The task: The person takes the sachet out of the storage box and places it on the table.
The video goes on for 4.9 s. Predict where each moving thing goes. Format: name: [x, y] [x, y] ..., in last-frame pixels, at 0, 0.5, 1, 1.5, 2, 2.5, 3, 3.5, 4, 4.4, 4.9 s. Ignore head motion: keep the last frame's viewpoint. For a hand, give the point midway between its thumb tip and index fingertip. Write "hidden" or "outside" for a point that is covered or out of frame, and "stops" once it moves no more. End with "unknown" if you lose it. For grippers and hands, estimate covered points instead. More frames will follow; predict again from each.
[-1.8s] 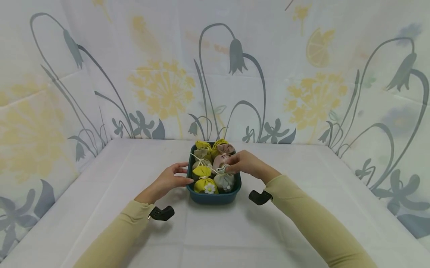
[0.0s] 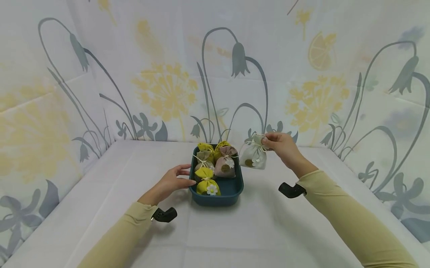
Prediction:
right hand: [263, 139] [267, 139] [264, 141] [262, 146] [263, 148] [269, 150] [271, 152] [262, 152] [251, 149] [242, 147] [235, 146]

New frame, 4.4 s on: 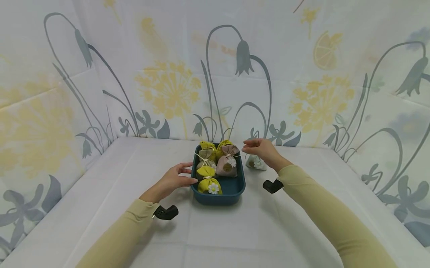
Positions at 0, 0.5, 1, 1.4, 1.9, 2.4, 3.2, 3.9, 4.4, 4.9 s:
pink sachet: [227, 162] [227, 162] [227, 163] [227, 164] [226, 170] [228, 172] [245, 161] [272, 162] [283, 162] [281, 159]
right hand: [245, 146] [238, 145] [233, 151] [233, 152] [233, 159] [235, 158] [255, 147] [283, 148] [294, 148] [292, 148]

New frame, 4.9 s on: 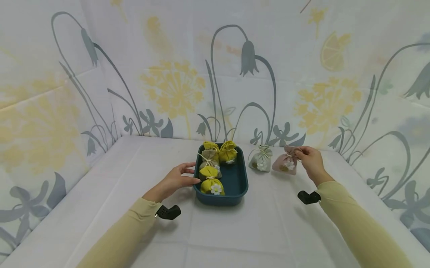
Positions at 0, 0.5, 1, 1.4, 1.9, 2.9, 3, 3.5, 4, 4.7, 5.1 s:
right hand: [296, 150] [291, 152] [297, 155] [299, 160] [294, 162] [273, 159] [272, 158] [261, 154] [252, 149] [241, 142] [236, 143]

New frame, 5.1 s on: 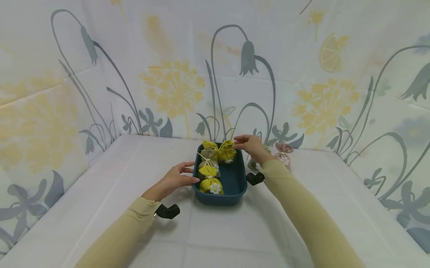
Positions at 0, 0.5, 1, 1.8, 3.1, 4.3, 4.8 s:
yellow sachet: [227, 152] [226, 152] [227, 155] [229, 159] [251, 163] [285, 169] [284, 169]
right hand: [235, 143] [230, 144] [232, 144] [235, 146] [261, 147] [294, 153] [292, 155]

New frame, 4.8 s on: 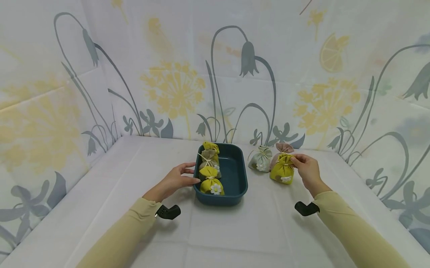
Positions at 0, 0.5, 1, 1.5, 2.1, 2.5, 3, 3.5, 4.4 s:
right hand: [293, 156] [298, 156] [297, 158] [288, 159] [269, 157] [259, 155] [242, 152] [226, 152] [213, 166]

